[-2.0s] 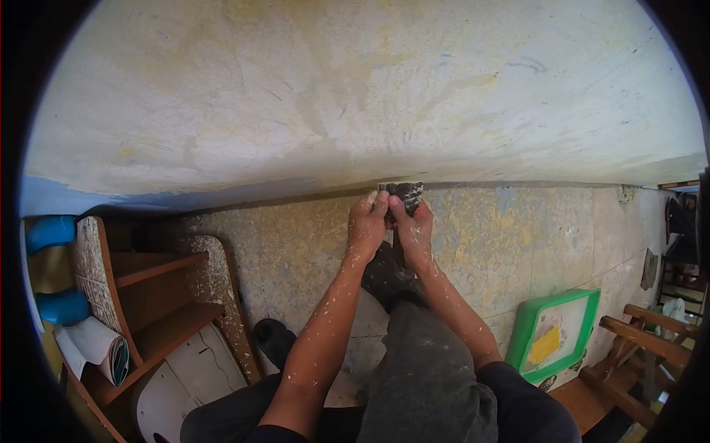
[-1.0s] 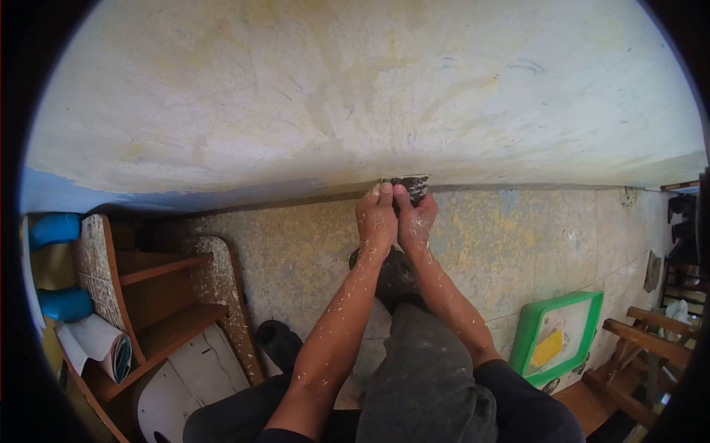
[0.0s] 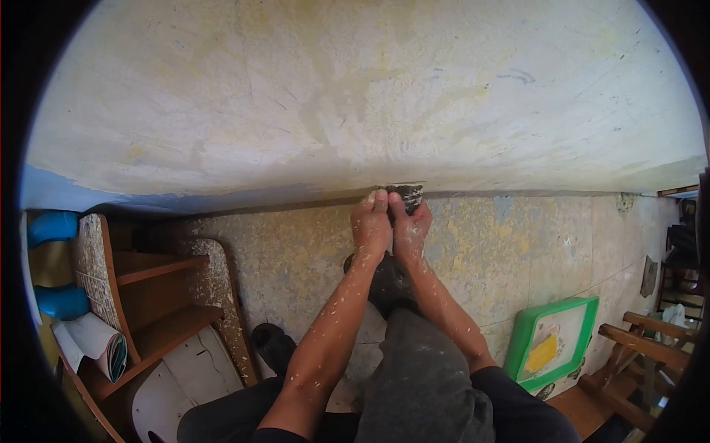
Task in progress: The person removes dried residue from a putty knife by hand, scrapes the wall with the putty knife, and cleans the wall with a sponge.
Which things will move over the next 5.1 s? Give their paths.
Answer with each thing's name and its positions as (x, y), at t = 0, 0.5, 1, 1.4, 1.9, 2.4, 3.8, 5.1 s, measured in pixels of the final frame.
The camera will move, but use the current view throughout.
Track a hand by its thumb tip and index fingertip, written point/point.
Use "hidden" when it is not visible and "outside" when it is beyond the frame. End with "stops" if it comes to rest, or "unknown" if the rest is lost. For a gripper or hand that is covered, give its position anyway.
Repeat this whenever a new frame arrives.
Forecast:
putty knife with wooden handle: (402, 207) (410, 205) (408, 207) (409, 203) (421, 224) (411, 238) (416, 222) (436, 218)
left hand: (382, 191)/(388, 199) (389, 190)/(393, 196) (388, 191)/(393, 198) (388, 189)/(395, 196) (407, 198)/(412, 207) (399, 211)/(401, 224) (405, 201)/(403, 217) (422, 196)/(423, 204)
right hand: (394, 193)/(396, 192) (401, 192)/(402, 192) (400, 193)/(400, 192) (402, 192)/(402, 192) (417, 207)/(417, 207) (412, 230)/(409, 222) (410, 215)/(409, 218) (432, 206)/(431, 214)

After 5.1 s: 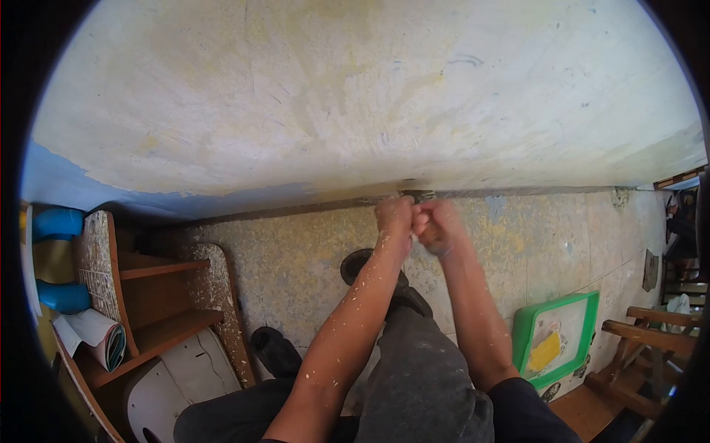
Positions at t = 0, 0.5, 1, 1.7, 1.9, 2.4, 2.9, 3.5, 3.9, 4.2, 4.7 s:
putty knife with wooden handle: (425, 213) (417, 216) (402, 220) (395, 220) (393, 219) (391, 220) (384, 224) (369, 223) (365, 218) (380, 223) (395, 221)
left hand: (411, 193)/(412, 201) (403, 197)/(401, 209) (391, 197)/(389, 213) (383, 200)/(382, 219) (382, 199)/(380, 219) (376, 199)/(378, 217) (365, 201)/(365, 213) (356, 203)/(355, 214) (352, 198)/(349, 207) (367, 201)/(364, 213) (380, 200)/(379, 210)
right hand: (420, 202)/(419, 208) (409, 202)/(410, 214) (397, 203)/(396, 215) (388, 208)/(390, 215) (386, 209)/(386, 210) (385, 208)/(385, 205) (375, 212)/(375, 216) (361, 213)/(363, 212) (356, 203)/(352, 214) (374, 207)/(372, 221) (388, 208)/(382, 219)

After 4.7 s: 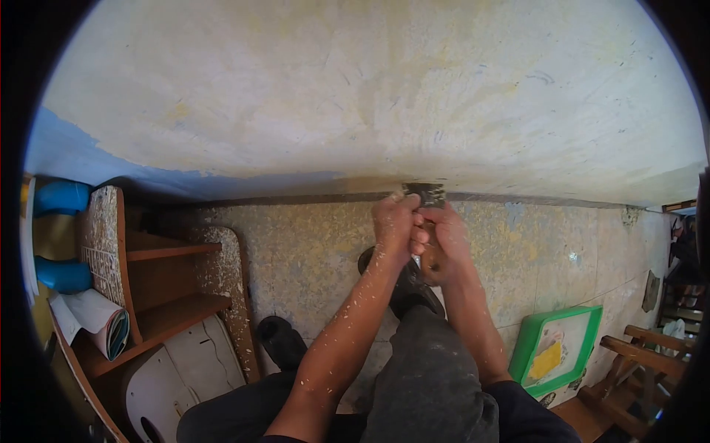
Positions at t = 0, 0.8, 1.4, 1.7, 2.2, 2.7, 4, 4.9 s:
putty knife with wooden handle: (428, 220) (418, 214) (395, 230) (411, 239) (372, 211) (381, 205) (363, 203) (374, 200)
left hand: (413, 197)/(412, 208) (402, 191)/(401, 202) (379, 206)/(383, 226) (384, 217)/(394, 233) (359, 217)/(366, 219) (369, 203)/(375, 206) (356, 197)/(371, 196) (357, 187)/(367, 195)
right hand: (423, 207)/(417, 217) (414, 200)/(410, 210) (387, 223)/(389, 210) (399, 242)/(401, 242) (370, 221)/(384, 216) (380, 220)/(388, 198) (369, 213)/(371, 199) (370, 202)/(381, 191)

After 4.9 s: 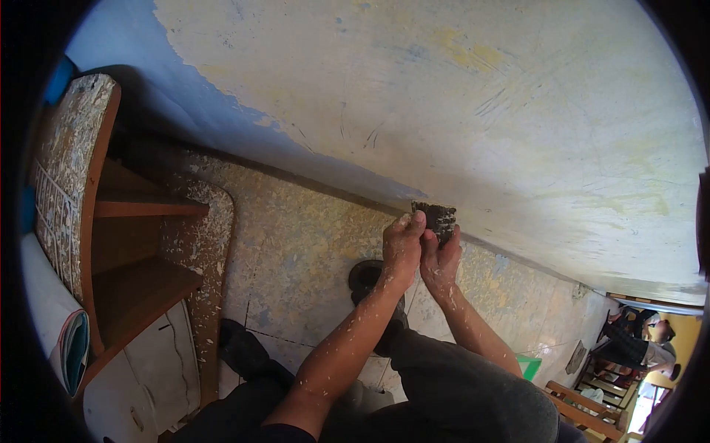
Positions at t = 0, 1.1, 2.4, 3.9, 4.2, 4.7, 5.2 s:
putty knife with wooden handle: (433, 230) (413, 218) (438, 228) (423, 221) stops
left hand: (423, 212)/(426, 222) (403, 196)/(412, 212) (430, 206)/(437, 221) (413, 205)/(420, 215) (411, 201)/(419, 215) stops
right hand: (429, 231)/(440, 223) (416, 215)/(425, 211) (439, 226)/(448, 224) (426, 226)/(437, 217) (420, 225)/(433, 219) (423, 223)/(436, 214) (423, 220)/(436, 214)

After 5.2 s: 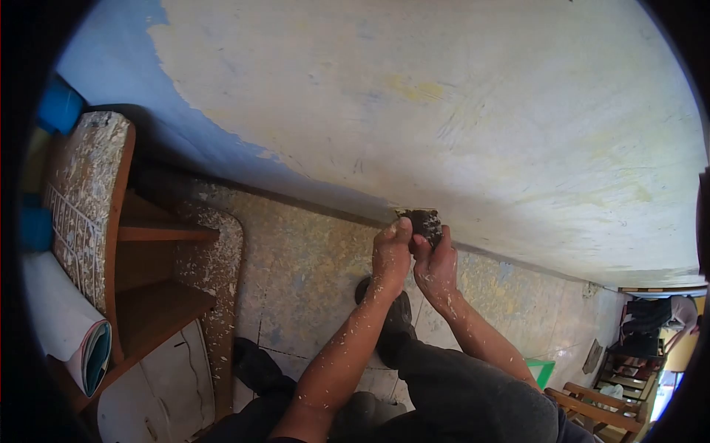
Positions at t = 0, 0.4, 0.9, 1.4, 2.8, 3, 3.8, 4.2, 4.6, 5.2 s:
putty knife with wooden handle: (419, 235) (424, 235) (423, 237) (413, 227) (433, 236) (433, 235) (430, 230) (433, 235) (427, 247) (423, 235)
left hand: (408, 214)/(415, 226) (411, 219)/(416, 231) (408, 219)/(416, 231) (400, 209)/(410, 220) (420, 216)/(429, 226) (423, 218)/(432, 230) (418, 215)/(429, 229) (423, 216)/(430, 229) (419, 232)/(424, 246) (408, 225)/(417, 232)
right hand: (417, 234)/(430, 227) (420, 236)/(431, 231) (421, 236)/(430, 231) (415, 234)/(425, 223) (432, 236)/(441, 230) (435, 237)/(444, 232) (433, 234)/(443, 224) (432, 234)/(441, 227) (427, 250)/(435, 242) (420, 244)/(430, 232)

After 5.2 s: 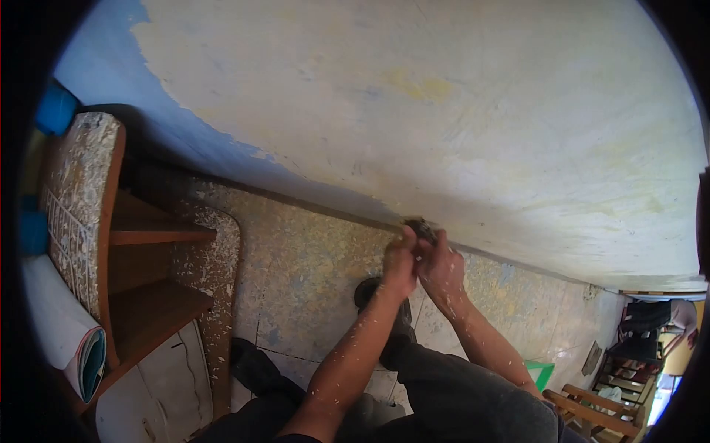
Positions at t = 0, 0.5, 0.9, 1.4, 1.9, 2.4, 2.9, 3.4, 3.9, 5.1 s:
putty knife with wooden handle: (424, 237) (420, 254) (422, 252) (426, 251) (417, 251) (416, 248) (420, 247) (413, 246) (422, 247) (412, 238)
left hand: (409, 226)/(418, 233) (401, 231)/(413, 235) (408, 242)/(420, 245) (410, 237)/(418, 237) (403, 236)/(413, 234) (402, 232)/(411, 230) (403, 235)/(413, 230) (400, 230)/(410, 228) (413, 237)/(415, 242) (397, 232)/(409, 236)
right hand: (421, 246)/(431, 234) (419, 260)/(423, 237) (418, 263)/(415, 246) (423, 261)/(418, 243) (416, 256)/(410, 243) (416, 256)/(411, 236) (420, 257)/(415, 230) (412, 253)/(407, 225) (419, 254)/(431, 236) (403, 254)/(416, 230)

